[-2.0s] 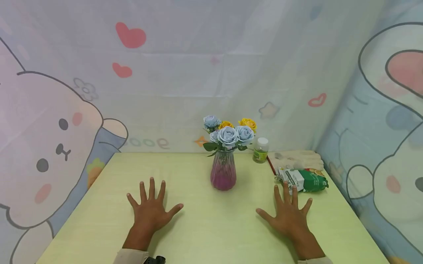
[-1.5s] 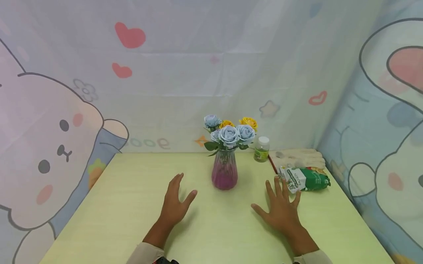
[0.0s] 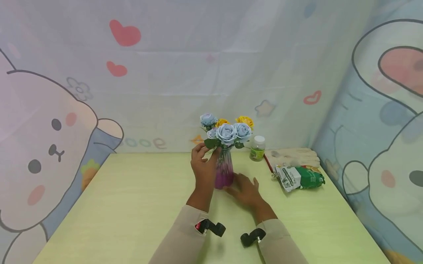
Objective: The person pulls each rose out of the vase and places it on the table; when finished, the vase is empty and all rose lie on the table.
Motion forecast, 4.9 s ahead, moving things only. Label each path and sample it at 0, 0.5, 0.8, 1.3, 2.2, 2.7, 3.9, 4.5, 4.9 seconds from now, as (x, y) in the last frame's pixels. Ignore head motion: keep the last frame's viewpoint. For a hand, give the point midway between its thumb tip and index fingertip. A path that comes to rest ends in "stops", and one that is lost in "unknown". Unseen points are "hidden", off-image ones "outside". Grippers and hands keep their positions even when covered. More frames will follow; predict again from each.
light blue rose: (226, 133) (219, 130) (207, 127) (201, 126) (187, 124) (170, 123) (127, 143) (121, 146) (151, 146)
left hand: (217, 145) (214, 143) (209, 139) (207, 138) (202, 139) (200, 133) (170, 135) (162, 146) (176, 159)

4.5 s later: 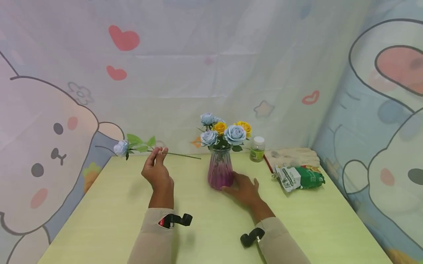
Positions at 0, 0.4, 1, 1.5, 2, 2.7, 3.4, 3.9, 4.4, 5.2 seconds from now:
light blue rose: (121, 148) (151, 148) (187, 152) (202, 157) (200, 161) stops
light blue rose: (235, 135) (235, 135) (235, 135) (235, 135) (235, 135) (235, 135) (235, 135) (234, 135) (216, 130) (176, 127)
left hand: (162, 148) (176, 161) (196, 175) (200, 176) (202, 178) (206, 167) (225, 150) (228, 146) (218, 142) (198, 136)

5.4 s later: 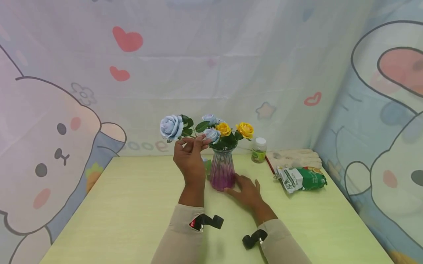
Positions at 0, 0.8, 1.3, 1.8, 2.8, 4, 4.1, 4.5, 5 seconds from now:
light blue rose: (171, 127) (136, 141) (139, 147) (173, 149) (192, 163) stops
left hand: (198, 139) (178, 140) (171, 147) (187, 165) (195, 179) (211, 149) (214, 148) (218, 145) (213, 142)

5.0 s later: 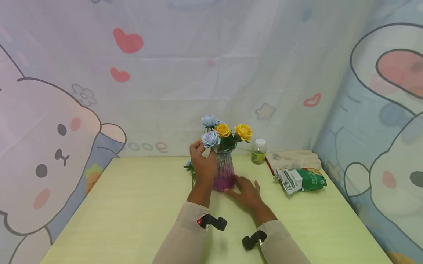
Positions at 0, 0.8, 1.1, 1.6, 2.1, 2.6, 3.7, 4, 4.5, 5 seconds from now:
light blue rose: (211, 139) (186, 129) (183, 130) (175, 133) (156, 140) (146, 159) (175, 157) (180, 160) (178, 164) (178, 164)
left hand: (213, 143) (193, 130) (204, 138) (206, 143) (196, 141) (183, 147) (182, 177) (185, 178) (183, 176) (192, 158)

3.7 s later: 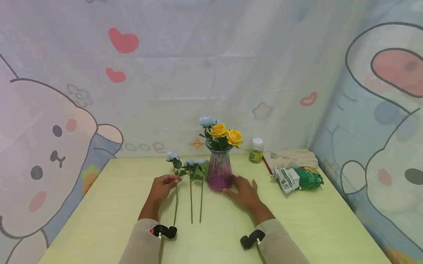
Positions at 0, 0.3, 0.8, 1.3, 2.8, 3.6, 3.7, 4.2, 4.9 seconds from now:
light blue rose: (172, 157) (178, 160) (176, 165) stops
light blue rose: (206, 121) (206, 121) (206, 121) (206, 121) (207, 121) (187, 114) (187, 115) (180, 115) (177, 116)
left hand: (180, 177) (182, 178) (181, 177) (190, 158) (211, 138) (201, 128) (202, 130) (193, 139) (202, 137)

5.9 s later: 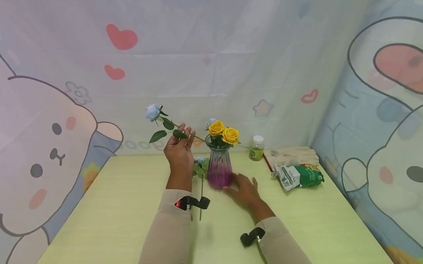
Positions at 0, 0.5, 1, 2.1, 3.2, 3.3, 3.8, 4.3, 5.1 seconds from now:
light blue rose: (153, 112) (140, 115) (132, 119) (131, 144) (165, 160) (165, 162) stops
left hand: (187, 130) (178, 129) (173, 130) (160, 153) (172, 181) (172, 181) (173, 176) (197, 156) (204, 132)

